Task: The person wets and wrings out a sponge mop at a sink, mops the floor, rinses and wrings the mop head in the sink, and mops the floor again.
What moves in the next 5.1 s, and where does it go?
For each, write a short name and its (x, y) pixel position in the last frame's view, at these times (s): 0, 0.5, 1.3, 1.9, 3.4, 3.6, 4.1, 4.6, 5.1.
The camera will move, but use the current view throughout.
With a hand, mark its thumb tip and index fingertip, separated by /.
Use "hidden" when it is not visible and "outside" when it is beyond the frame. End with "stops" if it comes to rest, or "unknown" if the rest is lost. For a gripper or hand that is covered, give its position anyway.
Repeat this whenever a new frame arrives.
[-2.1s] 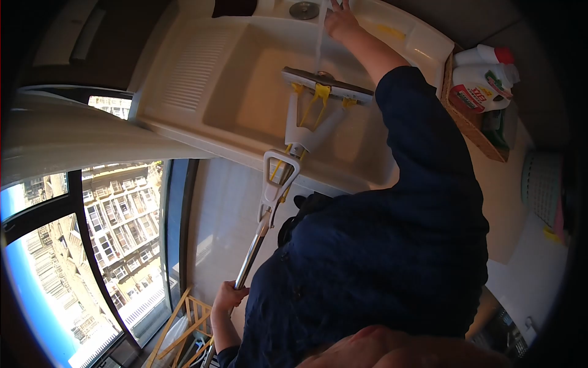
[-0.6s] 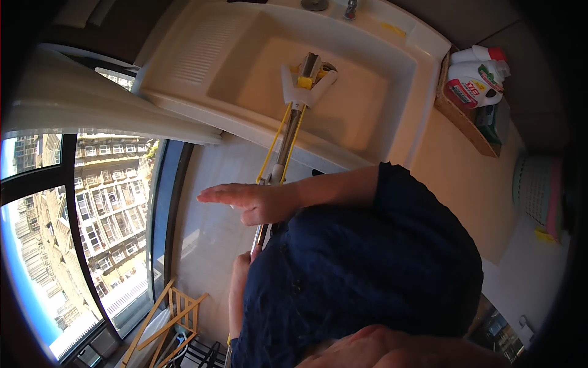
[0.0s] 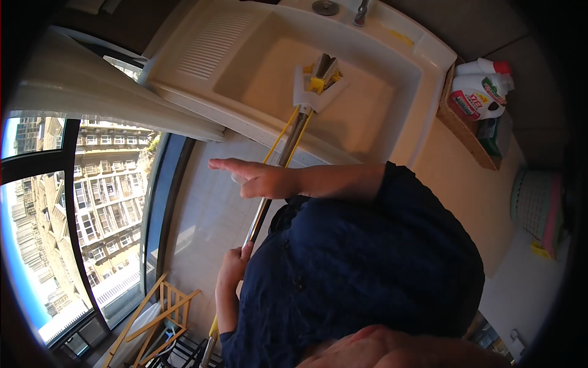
sponge mop with yellow and silver handle: (254, 232) (261, 231) (261, 289) (313, 329) (391, 357) (394, 360) (418, 362) (428, 363) outside
left hand: (250, 241)/(248, 260) (259, 238)/(256, 254) (261, 288)/(261, 287) (306, 339)/(308, 337) outside outside outside outside outside
right hand: (245, 193)/(214, 164) (258, 199)/(225, 183) (305, 145)/(299, 138) (293, 307)/(294, 310) (371, 335)/(372, 332) (375, 335)/(376, 333) (401, 342)/(401, 338) (414, 347)/(414, 345) (418, 354)/(418, 351)

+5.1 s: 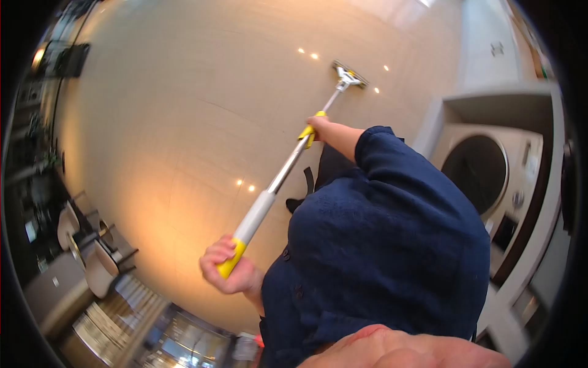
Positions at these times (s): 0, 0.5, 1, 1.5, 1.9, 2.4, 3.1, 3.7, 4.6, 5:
sponge mop with yellow and silver handle: (313, 125) (295, 202) (334, 175) (397, 156) (300, 255) (341, 232) (382, 187) (344, 189) (362, 157) (312, 233)
left hand: (208, 265)/(223, 260) (244, 313)/(242, 311) (270, 275)/(268, 266) (348, 238)/(348, 225) (228, 326)/(227, 315) (280, 303)/(278, 293) (320, 271)/(320, 263) (295, 278)/(292, 284) (326, 257)/(322, 262) (273, 309)/(270, 311)
right hand: (308, 122)/(314, 123) (284, 208)/(305, 198) (307, 197)/(318, 194) (375, 162)/(380, 164) (269, 261)/(272, 262) (321, 229)/(323, 231) (353, 192)/(355, 193) (323, 199)/(325, 199) (341, 167)/(347, 168) (296, 248)/(298, 247)

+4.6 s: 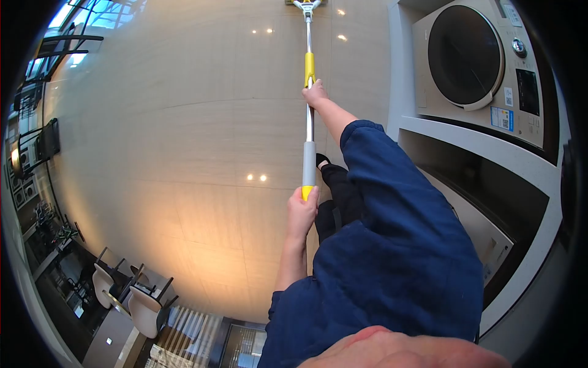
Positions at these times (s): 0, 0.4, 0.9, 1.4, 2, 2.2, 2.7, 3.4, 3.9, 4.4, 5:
sponge mop with yellow and silver handle: (310, 66) (302, 178) (336, 110) (315, 127) (223, 204) (224, 188) (194, 124) (163, 165) (167, 173) (153, 154) (141, 191)
left hand: (315, 193)/(314, 202) (288, 285)/(288, 288) (300, 247)/(290, 243) (283, 258)/(275, 256) (216, 312)/(209, 303) (213, 299)/(207, 292) (169, 250)/(168, 244) (154, 302)/(149, 294) (157, 301)/(156, 297) (148, 250)/(146, 246) (136, 271)/(135, 267)
right hand: (303, 94)/(311, 93) (292, 203)/(295, 202) (319, 127)/(327, 126) (304, 141)/(310, 142) (234, 205)/(238, 204) (241, 187)/(245, 185) (216, 124)/(221, 125) (181, 179)/(189, 178) (190, 190)/(197, 189) (181, 146)/(187, 145) (170, 177)/(176, 177)

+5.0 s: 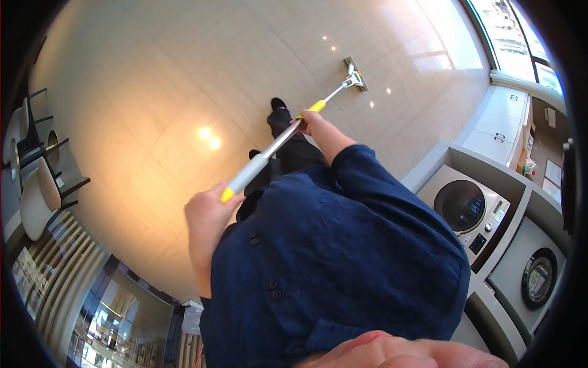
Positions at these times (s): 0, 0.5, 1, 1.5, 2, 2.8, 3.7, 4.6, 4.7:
sponge mop with yellow and silver handle: (316, 108) (302, 47) (269, 38) (294, 5) (209, 20) outside outside outside outside
left hand: (240, 198)/(225, 186) (191, 97)/(179, 94) (125, 96)/(114, 98) (197, 34)/(185, 40) (83, 92)/(81, 88) (93, 9)/(93, 9) (47, 66)/(48, 67) outside outside
right hand: (299, 111)/(299, 116) (279, 67)/(280, 72) (236, 64)/(237, 75) (278, 31)/(278, 37) (196, 42)/(197, 48) outside/(207, 1) (157, 19)/(158, 28) outside outside

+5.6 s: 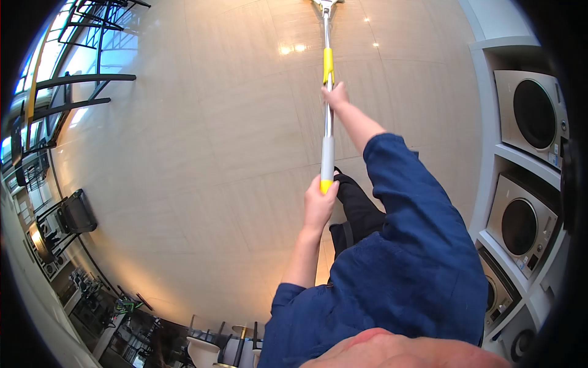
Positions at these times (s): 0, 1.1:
sponge mop with yellow and silver handle: (328, 63) (334, 187)
left hand: (335, 187)/(331, 190) (315, 297)/(309, 299)
right hand: (324, 90)/(333, 89) (323, 220)/(327, 215)

